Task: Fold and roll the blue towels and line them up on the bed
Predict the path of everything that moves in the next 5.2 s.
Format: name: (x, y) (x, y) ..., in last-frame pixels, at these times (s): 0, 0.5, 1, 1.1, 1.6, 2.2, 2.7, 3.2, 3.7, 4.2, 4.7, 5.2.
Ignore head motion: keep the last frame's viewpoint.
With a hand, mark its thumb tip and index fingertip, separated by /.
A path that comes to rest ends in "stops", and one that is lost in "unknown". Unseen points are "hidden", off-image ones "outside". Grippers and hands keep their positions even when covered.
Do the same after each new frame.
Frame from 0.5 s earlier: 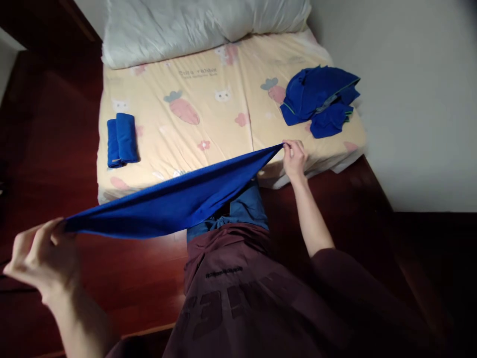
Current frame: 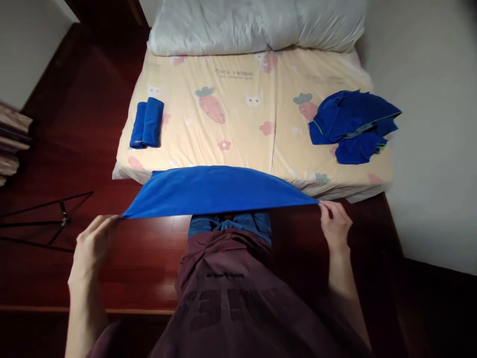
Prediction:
blue towel: (220, 191) (226, 193) (234, 84) (236, 84) (224, 141) (228, 146) (229, 146) (228, 146) (224, 153) (225, 149) (226, 147) (228, 142)
left hand: (115, 223)/(123, 219) (128, 178)/(132, 178) (78, 46)/(85, 52) (102, 76)/(109, 80) (159, 160)/(162, 161) (161, 167)/(163, 168) (162, 169)/(165, 169) (184, 146)/(178, 139) unknown
right hand: (322, 204)/(318, 204) (329, 177)/(328, 176) (378, 78)/(376, 72) (358, 96)/(353, 92) (290, 159)/(287, 158) (293, 172)/(289, 171) (293, 173)/(289, 172) (270, 149)/(273, 142) (282, 123)/(283, 120) (279, 127)/(282, 124) unknown

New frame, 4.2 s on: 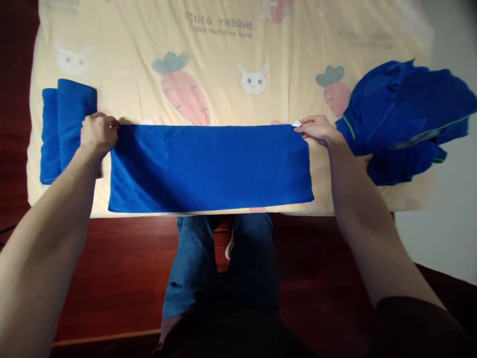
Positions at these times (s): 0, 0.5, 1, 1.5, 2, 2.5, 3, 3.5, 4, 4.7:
blue towel: (212, 168) (214, 158) (216, 156) (214, 165) (213, 168) (213, 168) (213, 168) (213, 168) (213, 168) (209, 165)
left hand: (119, 125)/(116, 122) (129, 119)/(117, 105) (146, 132)/(133, 119) (137, 208)/(121, 191) (190, 273)/(187, 249) (223, 266)/(222, 245) (239, 230)/(224, 206) (235, 214)/(223, 192) (236, 221)/(221, 196) (238, 224)/(221, 199)

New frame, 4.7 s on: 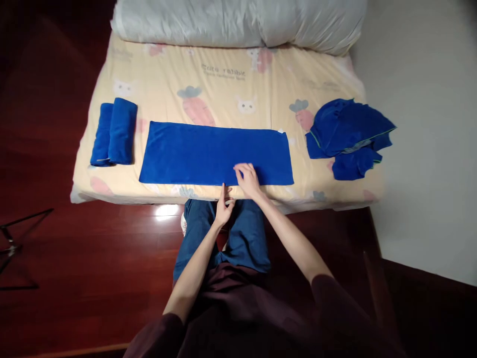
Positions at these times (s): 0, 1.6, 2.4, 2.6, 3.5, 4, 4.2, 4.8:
blue towel: (216, 155) (220, 154) (227, 162) (225, 140) (238, 161) (251, 215) (245, 206) (236, 131)
left hand: (236, 200)/(224, 183) (235, 198)/(223, 183) (183, 192)/(177, 180) (128, 134)/(115, 121) (137, 144)/(117, 124) (157, 212)/(141, 173) (183, 160)/(164, 141) (182, 160)/(177, 152)
right hand: (237, 169)/(232, 169) (219, 124)/(222, 124) (260, 87)/(268, 89) (335, 60)/(328, 67) (379, 135)/(376, 125) (420, 221)/(395, 190) (346, 168)/(352, 158) (288, 166)/(290, 165)

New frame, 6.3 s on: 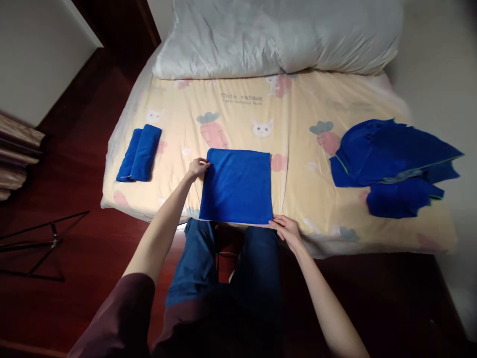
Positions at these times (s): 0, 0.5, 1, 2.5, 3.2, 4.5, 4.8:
blue towel: (237, 186) (237, 183) (237, 184) (237, 183) (240, 176) (238, 182) (237, 183)
left hand: (212, 164)/(209, 163) (209, 148)/(209, 149) (211, 149)/(210, 148) (214, 150)/(213, 146) (232, 155)/(229, 145) (199, 218)/(199, 213) (204, 202)/(202, 201)
right hand: (270, 221)/(271, 217) (269, 217)/(271, 217) (265, 166)/(267, 169) (261, 149)/(263, 149) (249, 159)/(249, 148) (278, 228)/(278, 221) (270, 211)/(273, 210)

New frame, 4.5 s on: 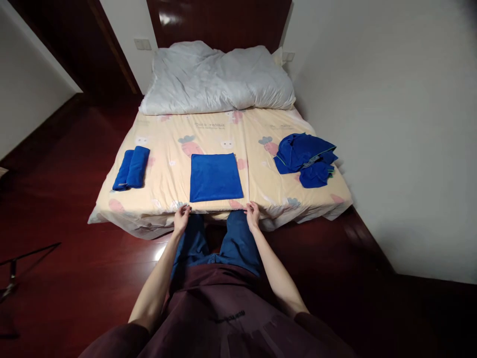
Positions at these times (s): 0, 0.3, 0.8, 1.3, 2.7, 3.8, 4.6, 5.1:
blue towel: (215, 177) (215, 178) (213, 182) (213, 182) (211, 186) (212, 183) (213, 186) (215, 186)
left hand: (190, 208)/(189, 205) (192, 196)/(190, 196) (191, 203)/(193, 200) (189, 206)/(194, 200) (191, 202)/(192, 201) (187, 196)/(188, 198) stops
right hand: (247, 204)/(248, 201) (241, 194)/(243, 195) (239, 203)/(238, 198) (241, 202)/(237, 197) (233, 201)/(235, 199) (238, 195)/(238, 198) stops

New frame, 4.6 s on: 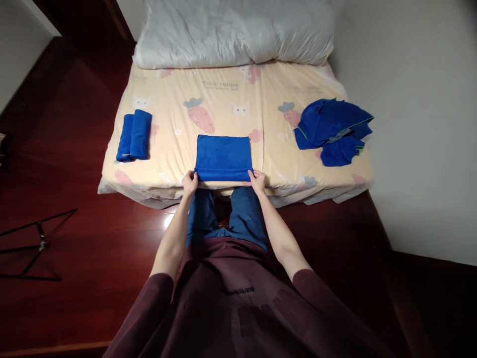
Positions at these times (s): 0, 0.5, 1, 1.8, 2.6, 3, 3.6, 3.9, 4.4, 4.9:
left hand: (196, 172)/(197, 174) (199, 170)/(199, 174) (198, 172)/(199, 174) (198, 172)/(196, 166) (204, 176)/(209, 167) (200, 182)/(207, 172) (196, 178)/(199, 174) (197, 174)/(197, 174) stops
right hand: (249, 170)/(250, 176) (249, 169)/(251, 175) (252, 172)/(252, 175) (255, 170)/(257, 165) (246, 179)/(242, 169) (249, 181)/(243, 175) (250, 176)/(249, 175) (253, 172)/(255, 179) (252, 173)/(252, 177) (252, 173)/(253, 173)

